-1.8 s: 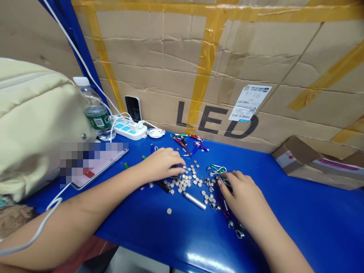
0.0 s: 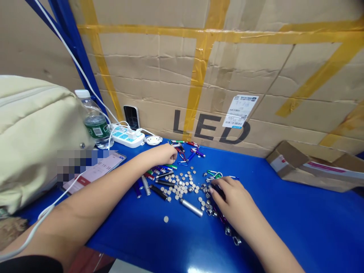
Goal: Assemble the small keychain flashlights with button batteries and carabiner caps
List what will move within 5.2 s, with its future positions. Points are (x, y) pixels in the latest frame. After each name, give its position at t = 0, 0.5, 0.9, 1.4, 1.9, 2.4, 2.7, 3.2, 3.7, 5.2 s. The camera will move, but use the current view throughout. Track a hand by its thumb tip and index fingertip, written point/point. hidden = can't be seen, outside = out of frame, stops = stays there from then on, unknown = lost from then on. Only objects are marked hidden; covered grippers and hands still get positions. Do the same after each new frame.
silver flashlight tube: (192, 208) (192, 208) (192, 208) (192, 208) (185, 188) (178, 174) (180, 173) (181, 177) (181, 178) (181, 183)
left hand: (171, 160)/(173, 163) (185, 174)/(191, 175) (181, 170)/(185, 173) (181, 194)/(181, 187) (176, 192)/(180, 191) (174, 179)/(178, 174) (175, 179)/(177, 174) (174, 182)/(178, 177) (173, 183)/(179, 178) (176, 189)/(179, 185)
right hand: (213, 188)/(210, 184) (214, 186)/(211, 183) (212, 185)/(208, 182) (201, 194)/(197, 190) (193, 192)/(191, 187) (181, 185)/(180, 182) (199, 175)/(198, 173) (194, 184)/(191, 180) (192, 187)/(191, 186) (188, 183)/(186, 181)

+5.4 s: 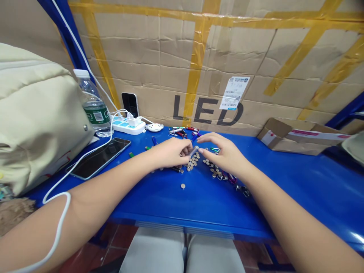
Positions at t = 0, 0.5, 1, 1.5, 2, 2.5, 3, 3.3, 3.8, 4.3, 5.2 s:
right hand: (201, 149)/(197, 145) (197, 160)/(195, 161) (195, 163)/(192, 162) (197, 156)/(196, 156) (199, 149)/(196, 148) (196, 162)/(194, 163) (199, 142)/(195, 143) (199, 147)/(192, 149) (201, 153)/(200, 154) (199, 149)/(199, 151) (195, 147)/(193, 145)

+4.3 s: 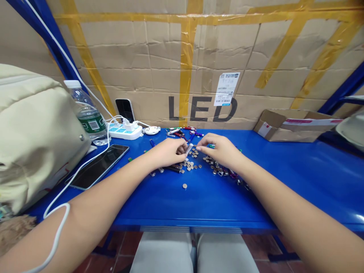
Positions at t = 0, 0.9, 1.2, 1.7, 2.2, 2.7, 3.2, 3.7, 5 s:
silver flashlight tube: (188, 150) (192, 154) (192, 153) (190, 152) (190, 152) (190, 152) (190, 152) (191, 151) (193, 143)
small silver flashlight end cap: hidden hidden hidden hidden hidden hidden (212, 157) (202, 142) (200, 140)
left hand: (186, 157)/(187, 153) (188, 160)/(192, 156) (188, 159)/(190, 157) (187, 158)/(188, 156) (186, 158)/(189, 155) (186, 158)/(189, 154) (186, 158)/(189, 155) (188, 158)/(190, 154) (191, 146)/(192, 144)
right hand: (197, 148)/(197, 149) (193, 146)/(191, 144) (194, 145)/(191, 143) (193, 145)/(190, 143) (202, 150)/(196, 148) (214, 156)/(212, 158) (212, 156)/(213, 160) (202, 141)/(201, 144) (200, 140)/(197, 138)

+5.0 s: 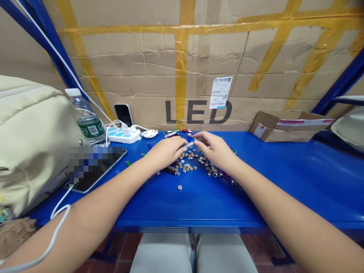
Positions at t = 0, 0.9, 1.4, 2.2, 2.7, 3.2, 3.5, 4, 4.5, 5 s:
silver flashlight tube: (188, 146) (188, 150) (188, 147) (195, 149) (195, 149) (192, 151) (195, 153) (196, 151) (192, 150) (193, 153)
small silver flashlight end cap: (195, 143) (194, 150) (196, 147) (202, 148) hidden hidden hidden hidden hidden hidden
left hand: (186, 149)/(187, 147) (185, 150)/(190, 148) (186, 149)/(193, 147) (193, 151)/(198, 147) (193, 151)/(198, 152) (196, 147)/(196, 146) (199, 156)/(192, 163) (198, 154)/(194, 155) stops
right hand: (194, 142)/(192, 140) (194, 150)/(195, 155) (195, 143)/(202, 152) (197, 134)/(208, 151) (193, 136)/(203, 155) (194, 137)/(201, 156) (197, 136)/(205, 155) (196, 137)/(201, 156) stops

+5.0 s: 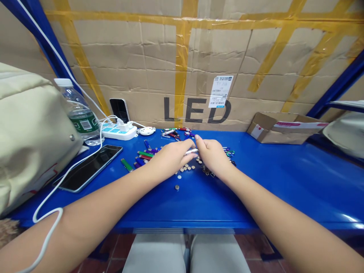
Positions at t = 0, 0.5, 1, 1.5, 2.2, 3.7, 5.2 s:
silver flashlight tube: (191, 152) (185, 148) (181, 147) (183, 151) (180, 149) (182, 154) (183, 152)
left hand: (195, 155)/(194, 153) (193, 150)/(191, 150) (189, 148)/(188, 148) (187, 154)/(190, 153) (187, 151)/(188, 153) (193, 158)/(189, 154) (188, 157)/(187, 153)
right hand: (194, 135)/(200, 155) (195, 137)/(197, 152) (195, 149)/(196, 150) (198, 153)/(199, 158) (191, 152)/(193, 152) (191, 151)/(197, 160) (194, 154)/(196, 161)

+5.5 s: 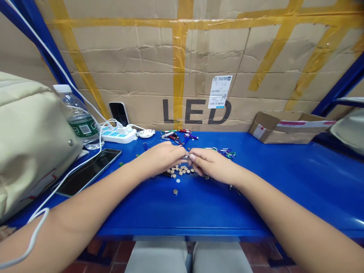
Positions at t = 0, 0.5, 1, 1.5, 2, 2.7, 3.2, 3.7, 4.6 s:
silver carabiner clip: hidden hidden hidden hidden hidden (224, 157) (222, 152) (194, 151) (192, 147)
left hand: (186, 160)/(183, 159) (189, 158)/(186, 159) (188, 161)/(185, 159) (187, 158)/(184, 155) (189, 158)/(186, 152) (189, 149)/(186, 158) (192, 154)/(188, 162) (191, 155)/(187, 154) (191, 152)/(181, 158)
right hand: (189, 156)/(197, 168) (192, 151)/(199, 165) (190, 157)/(196, 164) (188, 150)/(193, 162) (190, 151)/(195, 160) (226, 159)/(228, 161) (226, 156)/(226, 158) (195, 153)/(195, 156) (192, 153)/(197, 154)

